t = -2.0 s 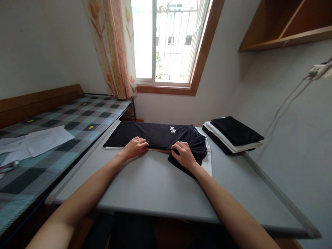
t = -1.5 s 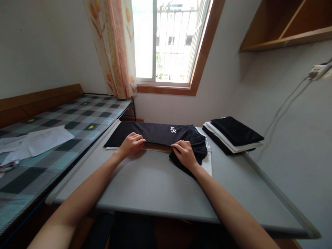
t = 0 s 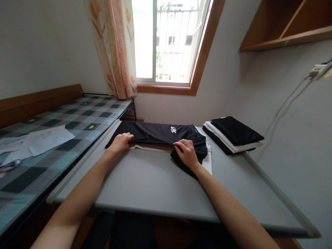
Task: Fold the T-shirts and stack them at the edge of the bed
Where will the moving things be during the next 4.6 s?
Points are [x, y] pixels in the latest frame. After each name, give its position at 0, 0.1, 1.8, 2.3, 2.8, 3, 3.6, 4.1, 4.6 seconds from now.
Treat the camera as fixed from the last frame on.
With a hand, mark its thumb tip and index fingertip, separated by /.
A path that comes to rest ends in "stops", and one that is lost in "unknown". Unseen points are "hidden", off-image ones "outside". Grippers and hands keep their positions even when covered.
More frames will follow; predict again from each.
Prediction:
left hand: [128, 142]/[132, 143] [125, 141]/[129, 141] [110, 128]/[106, 127] [112, 131]/[109, 129] unknown
right hand: [175, 146]/[173, 146] [175, 146]/[173, 146] [176, 152]/[176, 144] [171, 155]/[177, 157] [180, 153]/[177, 154] [179, 158]/[176, 159] [184, 145]/[184, 149] [199, 146]/[206, 153] [202, 146]/[205, 149]

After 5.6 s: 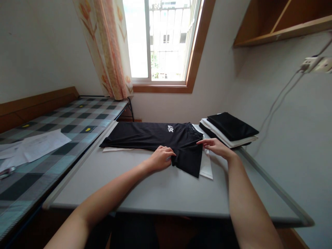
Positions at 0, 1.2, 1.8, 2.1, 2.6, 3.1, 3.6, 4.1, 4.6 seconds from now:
left hand: [170, 160]/[177, 157] [169, 147]/[171, 146] [169, 148]/[169, 142] [170, 149]/[170, 145] [170, 150]/[171, 146] [169, 147]/[171, 144] [170, 151]/[173, 147] [169, 150]/[170, 151] [168, 151]/[168, 152]
right hand: [203, 147]/[197, 145] [193, 139]/[193, 142] [191, 141]/[193, 141] [185, 142]/[184, 139] [179, 141]/[177, 139] [182, 135]/[178, 135] [189, 133]/[188, 130] [196, 140]/[198, 144] [196, 142]/[200, 147]

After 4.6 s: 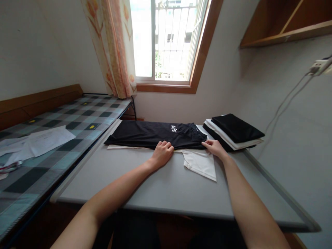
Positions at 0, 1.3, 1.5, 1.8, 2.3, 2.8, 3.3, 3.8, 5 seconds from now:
left hand: [172, 151]/[172, 152] [180, 138]/[174, 136] [182, 136]/[176, 135] [180, 134]/[177, 132] [178, 132]/[175, 132] [177, 131]/[172, 132] [173, 135]/[169, 135] [175, 135]/[173, 134] [174, 147]/[173, 148]

